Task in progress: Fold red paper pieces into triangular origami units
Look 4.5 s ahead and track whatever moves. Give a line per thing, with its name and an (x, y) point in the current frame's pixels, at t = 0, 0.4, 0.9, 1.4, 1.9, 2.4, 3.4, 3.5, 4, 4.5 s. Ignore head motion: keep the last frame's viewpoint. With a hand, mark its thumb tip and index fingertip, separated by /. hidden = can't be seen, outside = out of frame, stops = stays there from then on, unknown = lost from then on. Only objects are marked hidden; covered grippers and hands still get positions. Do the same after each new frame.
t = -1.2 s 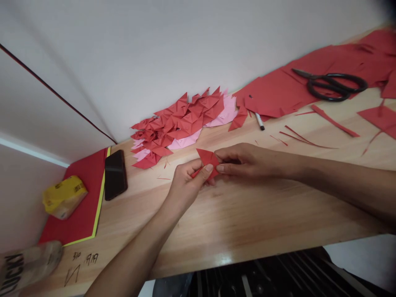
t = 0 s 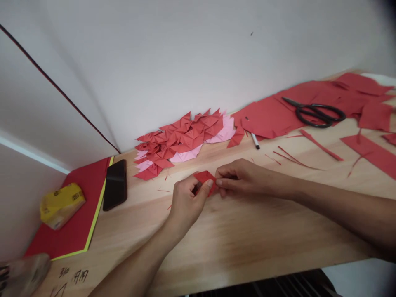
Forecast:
folded red paper piece: (207, 181) (206, 178) (203, 173) (205, 163) (206, 164) (206, 165) (209, 166) (208, 167) (204, 166) (205, 165)
left hand: (212, 180)/(209, 190) (211, 181)/(212, 186) (209, 176)/(211, 181) (210, 169)/(208, 178) (206, 168)/(205, 176) (207, 169)/(206, 178) (208, 171)/(207, 178) (207, 170)/(206, 179) (211, 175)/(212, 178) (207, 171)/(208, 179)
right hand: (218, 184)/(224, 195) (221, 182)/(229, 190) (214, 177)/(223, 187) (213, 171)/(220, 180) (214, 168)/(216, 175) (217, 170)/(219, 178) (213, 172)/(218, 178) (213, 172)/(219, 179) (214, 173)/(219, 180) (217, 172)/(221, 181)

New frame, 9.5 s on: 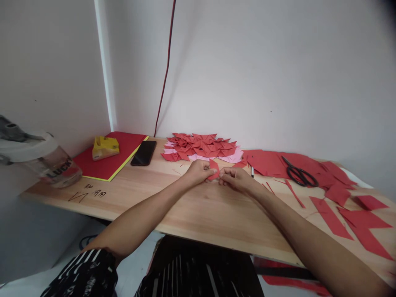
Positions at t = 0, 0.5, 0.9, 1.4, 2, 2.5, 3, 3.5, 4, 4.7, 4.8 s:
folded red paper piece: (215, 171) (215, 169) (216, 170) (216, 168) (220, 165) (220, 163) (223, 166) (222, 167) (223, 169) (223, 171) (224, 172)
left hand: (218, 171)/(209, 175) (218, 172)/(213, 176) (219, 173)/(211, 177) (219, 168)/(211, 174) (218, 165)/(213, 166) (215, 161)/(219, 164) (221, 166)/(224, 167) (220, 166)/(219, 162) (220, 167)/(219, 165) stops
right hand: (219, 177)/(221, 181) (218, 177)/(221, 182) (218, 177)/(222, 184) (218, 175)/(221, 182) (219, 172)/(218, 174) (227, 166)/(230, 161) (228, 168)/(227, 168) (227, 164)/(227, 163) (229, 165)/(226, 164) (224, 166)/(225, 168) (224, 167)/(224, 169)

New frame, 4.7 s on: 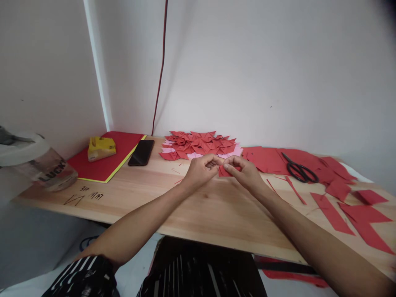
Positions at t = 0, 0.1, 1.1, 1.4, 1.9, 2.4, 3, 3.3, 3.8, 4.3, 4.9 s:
folded red paper piece: (223, 170) (224, 171) (220, 171) (220, 172) (221, 165) (222, 162) (223, 164) (222, 164) (220, 164) (220, 161) (220, 165)

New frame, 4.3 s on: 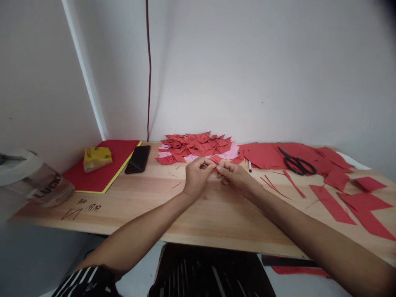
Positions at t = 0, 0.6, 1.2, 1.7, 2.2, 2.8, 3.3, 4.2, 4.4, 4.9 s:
left hand: (214, 165)/(214, 168) (215, 165)/(215, 167) (215, 164)/(206, 160) (216, 170)/(213, 175) (215, 172)/(214, 177) (215, 171)/(214, 170) (213, 175)/(212, 167) (214, 174)/(213, 170) (213, 172)/(212, 170) (215, 168)/(211, 164)

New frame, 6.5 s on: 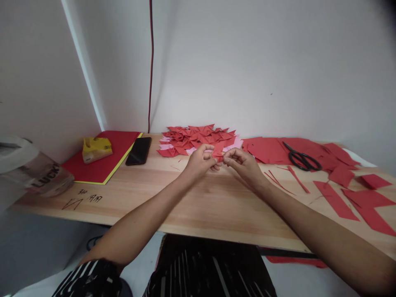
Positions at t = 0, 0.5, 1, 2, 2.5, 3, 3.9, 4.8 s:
left hand: (218, 160)/(215, 150) (215, 161)/(216, 149) (217, 162)/(219, 146) (216, 163)/(221, 150) (215, 166)/(220, 156) (217, 166)/(219, 156) (218, 165)/(219, 158) (219, 165)/(222, 158)
right hand: (224, 159)/(225, 159) (223, 160)/(224, 161) (222, 159)/(224, 156) (220, 166)/(225, 166) stops

